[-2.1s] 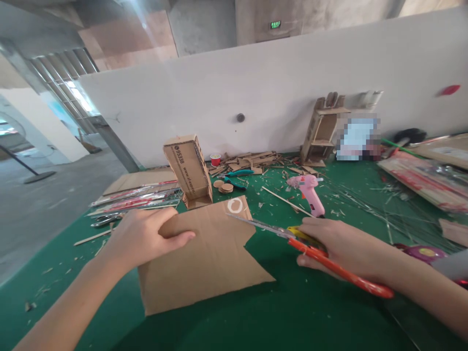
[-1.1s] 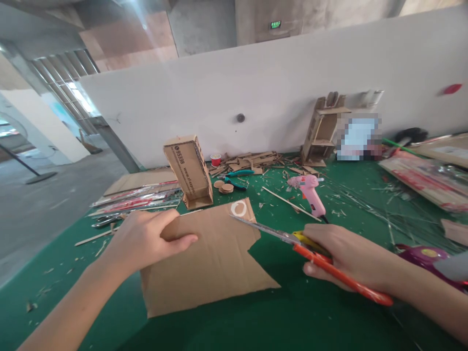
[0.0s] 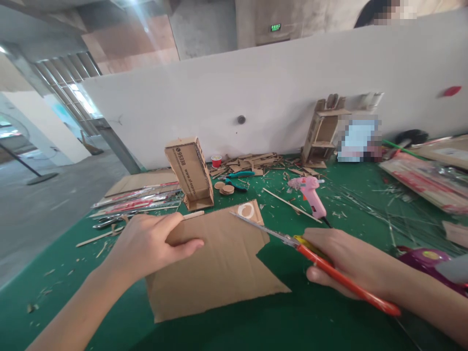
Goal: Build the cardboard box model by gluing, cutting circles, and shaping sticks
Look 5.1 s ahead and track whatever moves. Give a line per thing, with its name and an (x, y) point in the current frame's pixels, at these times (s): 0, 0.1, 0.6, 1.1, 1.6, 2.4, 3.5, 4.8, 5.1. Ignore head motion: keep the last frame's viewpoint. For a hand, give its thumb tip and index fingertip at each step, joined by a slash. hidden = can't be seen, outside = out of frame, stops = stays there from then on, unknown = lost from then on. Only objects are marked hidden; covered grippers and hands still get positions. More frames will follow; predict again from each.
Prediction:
orange and yellow scissors: (305, 250) (308, 251) (303, 251) (309, 212) (303, 197) (296, 212) (288, 216) (286, 219) (285, 219)
large cardboard sheet: (212, 266) (215, 268) (215, 271) (211, 294) stops
small cardboard piece with white ring: (246, 211) (249, 212) (250, 215) (229, 208) (232, 205) (240, 171) (255, 178) (255, 183) (254, 184)
left hand: (196, 241)/(175, 236) (199, 243)/(177, 237) (199, 244)/(176, 240) (216, 244)/(206, 236) (228, 206)/(226, 207) (248, 183)/(246, 183) (262, 189)/(264, 190) (264, 193)/(264, 209) (264, 192)/(263, 202)
right hand: (301, 272)/(319, 266) (303, 274)/(320, 268) (297, 271)/(318, 273) (299, 222)/(313, 246) (297, 204)/(284, 210) (289, 232)/(285, 220) (283, 234)/(277, 224) (277, 233)/(282, 235) (277, 233)/(283, 236)

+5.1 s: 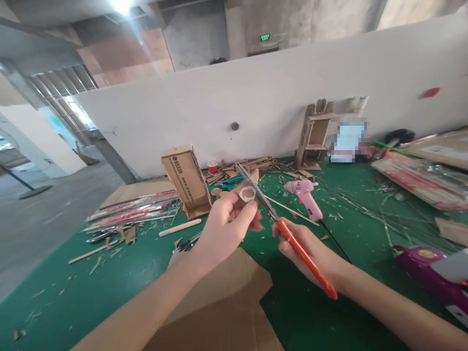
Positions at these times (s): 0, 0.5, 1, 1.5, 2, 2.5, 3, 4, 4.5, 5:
left hand: (257, 200)/(257, 209) (249, 193)/(247, 206) (248, 192)/(246, 206) (250, 195)/(246, 209) (249, 195)/(246, 209) (250, 195)/(247, 211) (249, 194)/(247, 211) (251, 197)/(247, 214) (250, 198)/(244, 215) (247, 198)/(242, 215)
right hand: (273, 240)/(279, 242) (276, 250)/(279, 246) (270, 244)/(281, 246) (278, 253)/(283, 251) (270, 247)/(283, 250) (279, 257)/(284, 253) (270, 248)/(282, 250) (273, 248)/(286, 252) (286, 261)/(278, 254) (274, 250)/(287, 253)

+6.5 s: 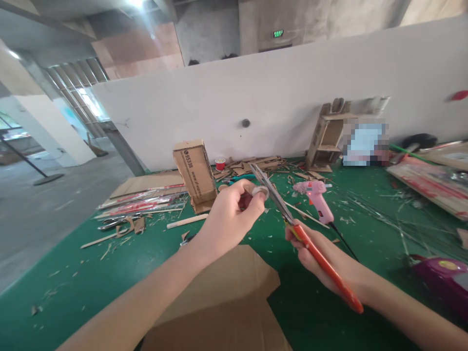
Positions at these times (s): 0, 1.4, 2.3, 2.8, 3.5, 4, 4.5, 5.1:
small cardboard piece with white ring: (260, 192) (249, 187) (258, 186) (259, 187) (262, 191) (261, 190) (262, 193) (264, 195)
left hand: (266, 193)/(260, 203) (256, 188)/(252, 193) (265, 188)/(259, 198) (266, 185)/(264, 193) (270, 190)/(267, 201) (268, 190)/(265, 198) (271, 192)/(270, 205) (274, 195)/(270, 204)
right hand: (294, 253)/(292, 250) (291, 249)/(296, 249) (290, 246)/(293, 248) (284, 244)/(297, 249) (287, 247)/(299, 253) (286, 248)/(290, 249) (294, 257)/(288, 251) (288, 254)/(292, 251)

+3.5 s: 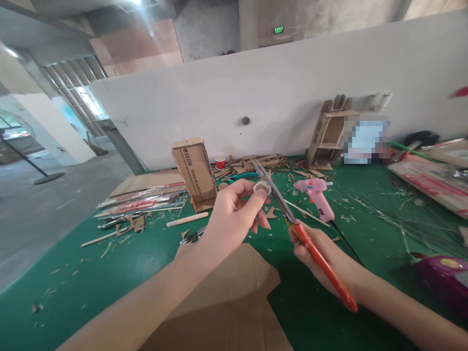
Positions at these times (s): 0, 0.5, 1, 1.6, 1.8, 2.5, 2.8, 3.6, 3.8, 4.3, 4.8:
small cardboard piece with white ring: (262, 188) (261, 188) (262, 191) (264, 192) (262, 191) (264, 194) (268, 195) (263, 194) (262, 196) (266, 198) (259, 188)
left hand: (270, 187)/(267, 198) (269, 187)/(265, 196) (271, 190)/(270, 203) (275, 193)/(271, 202) (270, 189)/(268, 199) (275, 194)/(273, 205) (279, 194)/(275, 207) (272, 195)/(264, 211) (269, 196)/(266, 210) (273, 199)/(266, 216) (269, 190)/(266, 198)
right hand: (287, 245)/(299, 251) (286, 246)/(291, 247) (294, 255)/(289, 249) (288, 252)/(292, 249) (289, 252)/(288, 247) (302, 266)/(284, 243) (298, 257)/(288, 243) (300, 265)/(288, 248) (299, 266)/(288, 251) (287, 251)/(300, 255) (294, 259)/(288, 246)

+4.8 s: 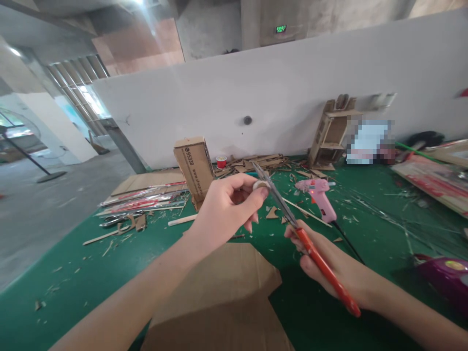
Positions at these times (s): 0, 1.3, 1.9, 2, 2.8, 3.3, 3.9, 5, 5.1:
orange and yellow scissors: (299, 232) (300, 231) (299, 232) (299, 232) (307, 212) (305, 215) (308, 212) stops
small cardboard piece with white ring: (261, 187) (265, 191) (264, 191) (262, 192) (265, 186) (277, 197) (268, 186) (268, 200) (266, 205)
left hand: (272, 190)/(269, 198) (276, 193)/(269, 206) (272, 194)/(266, 209) (271, 194)/(265, 209) (272, 192)/(269, 179) (284, 210)/(279, 189) (264, 178)/(275, 192) (271, 207)/(272, 195) (269, 211)/(270, 203)
right hand: (296, 260)/(290, 246) (297, 259)/(298, 256) (289, 250)/(299, 253) (289, 251)/(299, 254) (298, 225)/(296, 231) (295, 229)/(296, 236) (300, 226)/(298, 234) stops

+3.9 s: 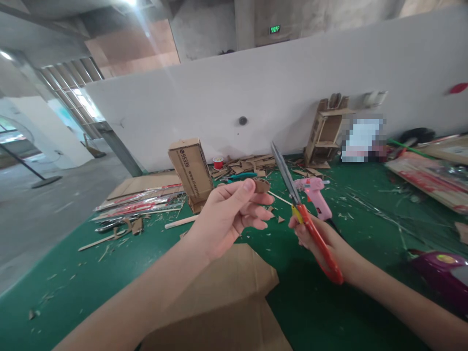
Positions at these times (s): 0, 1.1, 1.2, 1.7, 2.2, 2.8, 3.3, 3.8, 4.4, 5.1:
orange and yellow scissors: (302, 212) (303, 210) (303, 211) (287, 215) (255, 193) (257, 190) (262, 194) stops
small cardboard piece with white ring: (260, 186) (262, 200) (261, 205) (252, 227) (258, 242) (267, 269) hidden hidden hidden hidden
left hand: (257, 179)/(268, 192) (266, 207)/(266, 195) (264, 211)/(265, 203) (254, 233)/(256, 230) (255, 277)/(264, 276) (265, 282)/(270, 276) (264, 275)/(273, 279) (266, 279)/(268, 286) (272, 295)/(271, 285) (270, 295)/(265, 293)
right hand: (295, 225)/(294, 233) (295, 225)/(292, 231) (295, 224)/(293, 232) (278, 234)/(285, 232) (258, 201)/(262, 195) (258, 198)/(263, 194) (275, 190)/(275, 192) (302, 217)/(306, 222) (235, 231)/(235, 231) (187, 218)/(185, 219)

